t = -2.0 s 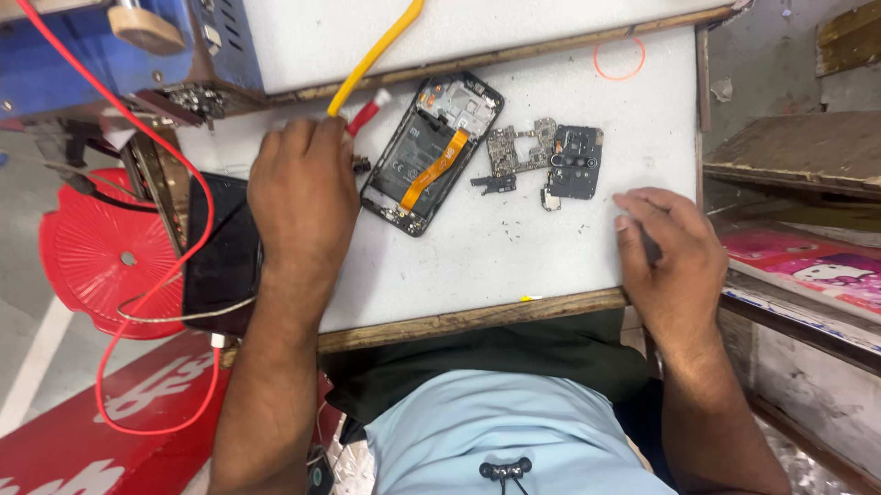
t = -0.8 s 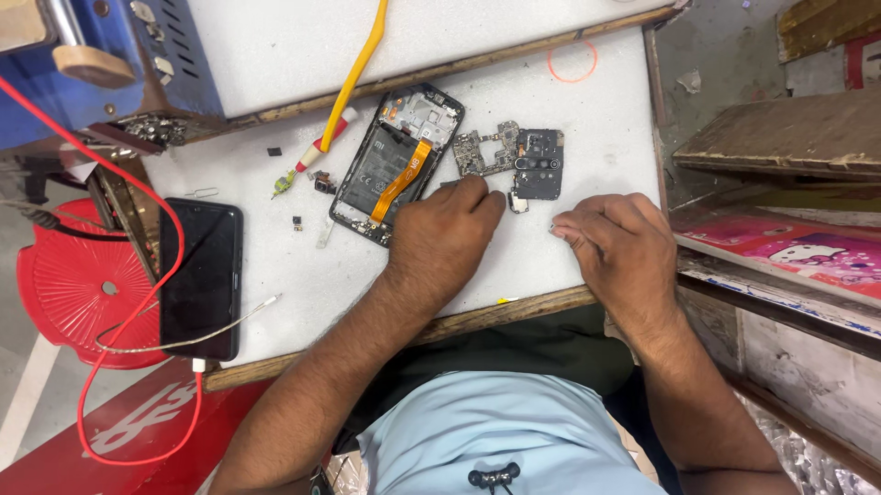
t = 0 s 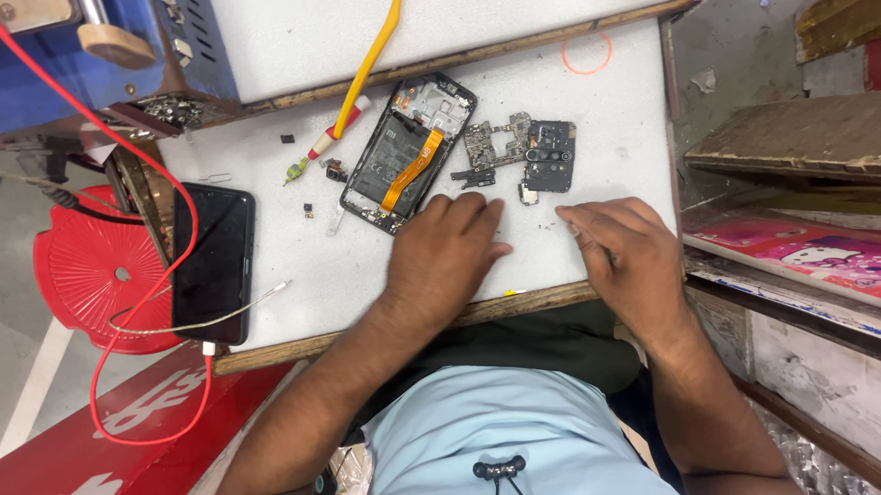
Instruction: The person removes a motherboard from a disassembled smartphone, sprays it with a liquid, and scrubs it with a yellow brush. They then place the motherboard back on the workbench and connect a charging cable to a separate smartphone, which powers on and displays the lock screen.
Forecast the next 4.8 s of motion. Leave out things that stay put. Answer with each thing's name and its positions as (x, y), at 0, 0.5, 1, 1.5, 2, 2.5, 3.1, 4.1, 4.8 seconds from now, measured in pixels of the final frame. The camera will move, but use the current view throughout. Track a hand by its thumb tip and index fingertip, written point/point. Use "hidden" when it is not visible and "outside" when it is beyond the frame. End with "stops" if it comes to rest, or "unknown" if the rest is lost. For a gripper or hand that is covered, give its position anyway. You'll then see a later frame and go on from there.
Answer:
phone motherboard: (497, 142) (497, 142) (497, 142) (497, 142) (500, 197) (503, 250) (502, 259) (505, 259) (492, 257)
left hand: (501, 250)/(496, 207) (462, 236)/(484, 208) (481, 240)/(484, 220) (450, 186)/(466, 154) (492, 137)/(506, 105) (314, 191)/(302, 155) (309, 221)/(301, 212) (368, 201)/(379, 176) (402, 164)/(404, 145)
right hand: (566, 228)/(558, 207) (538, 237)/(538, 222) (538, 226)/(535, 212) (560, 207)/(556, 200) (590, 208)/(586, 193) (520, 262)/(515, 218) (509, 274)/(514, 230) (523, 268)/(518, 229) (511, 266)/(504, 227)

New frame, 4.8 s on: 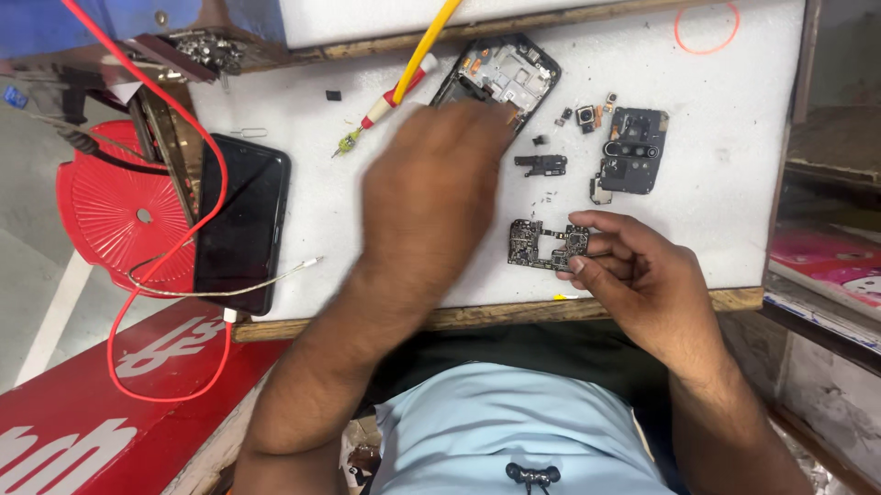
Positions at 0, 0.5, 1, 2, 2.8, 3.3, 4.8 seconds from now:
phone motherboard: (548, 246) (543, 247) (543, 245) (578, 235) (563, 238) (609, 238) (643, 226)
yellow brush: (425, 48) (425, 48) (470, 141) (530, 267) (541, 251) (516, 263) (581, 253)
left hand: (479, 133)/(489, 110) (370, 142)/(351, 121) (381, 61)/(382, 36) (475, 320)/(510, 276) (481, 313)/(524, 261) (485, 310)/(483, 265) (527, 329)/(565, 273)
right hand: (574, 261)/(571, 215) (575, 258)/(568, 219) (570, 268)/(569, 227) (593, 237)/(558, 188) (583, 244)/(546, 198) (669, 226)/(619, 185) (695, 191)/(660, 165)

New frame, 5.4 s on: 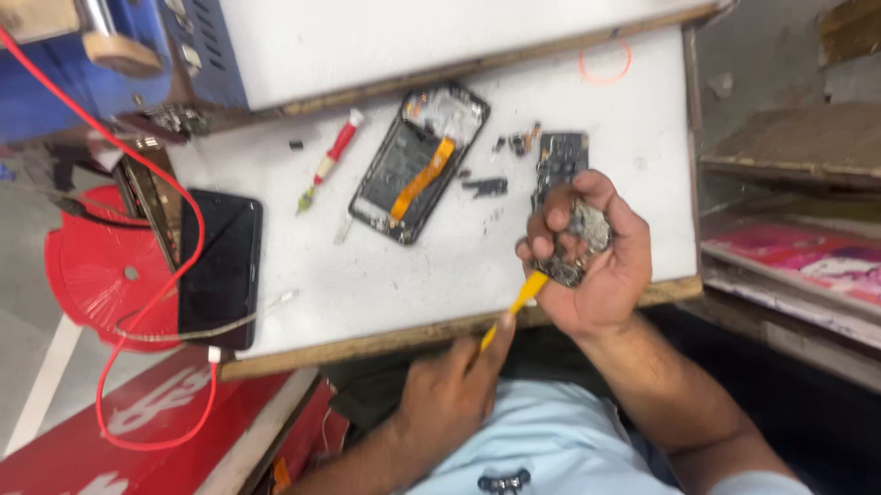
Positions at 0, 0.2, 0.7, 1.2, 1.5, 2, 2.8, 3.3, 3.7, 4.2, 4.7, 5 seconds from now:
phone motherboard: (577, 245) (590, 245) (555, 245) (564, 248) (539, 264) (534, 260) (540, 255) (531, 257) (542, 259) (560, 250) (560, 242) (549, 246)
yellow brush: (515, 305) (517, 308) (528, 297) (523, 304) (510, 277) (517, 285) (527, 300) (525, 280) (504, 282) (508, 288) (510, 278) (534, 286)
left hand: (488, 360)/(510, 313) (487, 369)/(507, 324) (493, 367)/(515, 316) (496, 352)/(523, 304) (486, 342)/(505, 291) (484, 349)/(508, 294) (495, 350)/(519, 296) (494, 351)/(514, 294) (479, 338)/(498, 286) (479, 348)/(499, 294) (486, 351)/(508, 301) (495, 359)/(522, 310)
right hand: (623, 197)/(584, 190) (641, 197)/(604, 201) (637, 200)/(562, 238) (636, 200)/(549, 243) (616, 208)/(523, 229) (626, 220)/(528, 200) (629, 216)/(517, 187) (621, 214)/(512, 192) (620, 212)/(517, 194) (630, 200)/(550, 180) (631, 194)/(564, 181) (631, 199)/(555, 202)

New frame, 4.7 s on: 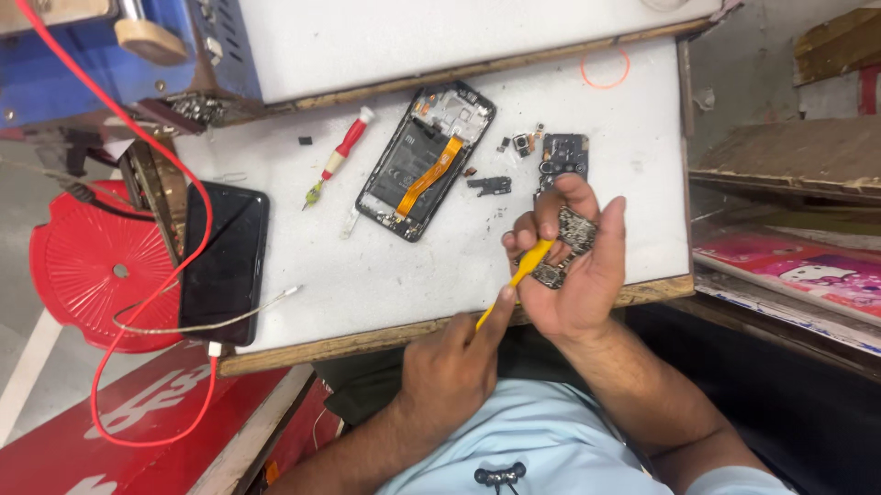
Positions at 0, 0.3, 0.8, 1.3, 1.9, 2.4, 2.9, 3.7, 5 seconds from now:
phone motherboard: (564, 247) (554, 251) (562, 253) (546, 263) (547, 264) (542, 273) (536, 264) stops
yellow brush: (513, 282) (537, 290) (527, 313) (533, 292) (534, 291) (506, 285) (530, 298) (458, 276) (505, 274)
left hand: (489, 353)/(513, 304) (497, 361)/(526, 312) (498, 360)/(527, 308) (495, 363)/(521, 310) (497, 359)/(524, 312) (482, 346)/(506, 295) (491, 353)/(516, 300) (465, 328)/(452, 286) (476, 342)/(505, 290)
right hand: (631, 204)/(570, 190) (631, 209)/(562, 210) (640, 217)/(549, 231) (632, 221)/(543, 240) (627, 224)/(541, 241) (616, 227)/(527, 211) (624, 229)/(540, 189) (602, 231)/(563, 203) (588, 266)/(537, 202)

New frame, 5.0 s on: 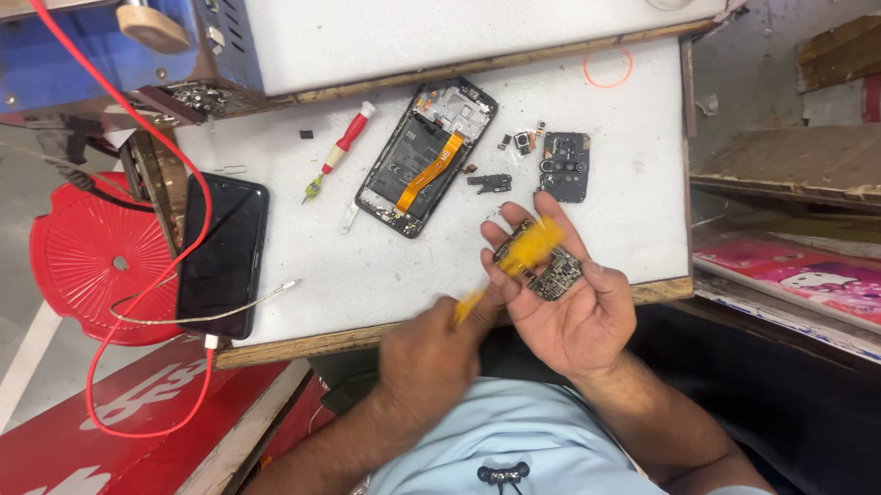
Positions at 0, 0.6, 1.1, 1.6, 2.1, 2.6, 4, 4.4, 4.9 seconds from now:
phone motherboard: (540, 261) (538, 257) (535, 256) (536, 259) (560, 240) (601, 226) (567, 250) (535, 267) (529, 262)
yellow brush: (507, 268) (517, 273) (504, 265) (495, 258) (502, 275) (432, 247) (458, 264) (479, 277) (516, 229)
left hand: (476, 337)/(506, 284) (480, 341)/(510, 285) (480, 337)/(507, 279) (467, 328)/(491, 273) (463, 324)/(493, 273) (406, 299)/(410, 257) (418, 316)/(426, 273) (494, 319)/(482, 286) (482, 283)/(481, 249)
right hand: (591, 261)/(540, 195) (594, 264)/(545, 197) (589, 260)/(539, 194) (586, 258)/(536, 196) (602, 243)/(550, 184) (659, 230)/(621, 174) (615, 236)/(575, 205) (573, 265)/(557, 212) (575, 228)/(531, 228)

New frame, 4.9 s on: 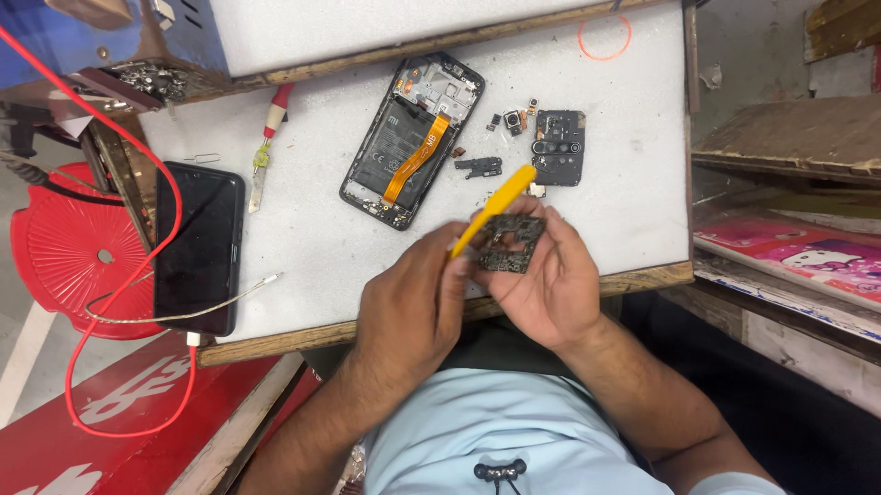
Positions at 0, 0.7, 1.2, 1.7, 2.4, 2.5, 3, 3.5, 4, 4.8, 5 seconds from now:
phone motherboard: (508, 243) (512, 239) (512, 239) (504, 238) (511, 232) (516, 233) (516, 238) (515, 244) (523, 244) (547, 248) (536, 256)
yellow brush: (491, 209) (490, 274) (502, 284) (503, 269) (498, 264) (485, 241) (484, 234) (503, 245) (513, 249) (496, 259) (507, 252)
left hand: (458, 266)/(456, 231) (453, 323)/(489, 275) (459, 323)/(490, 277) (458, 324)/(492, 271) (456, 321)/(489, 262) (457, 325)/(487, 260) (459, 307)/(487, 250) (463, 304)/(493, 254) (461, 304)/(494, 258) (459, 328)/(491, 274) (465, 325)/(498, 266)
right hand: (555, 206)/(509, 208) (561, 218)/(534, 186) (564, 221)/(535, 193) (557, 225)/(520, 189) (581, 199)/(514, 182) (586, 195)/(512, 183) (593, 189)/(510, 184) (603, 194)/(513, 183) (601, 196)/(516, 188) (609, 212)/(555, 199) (601, 206)/(539, 198)

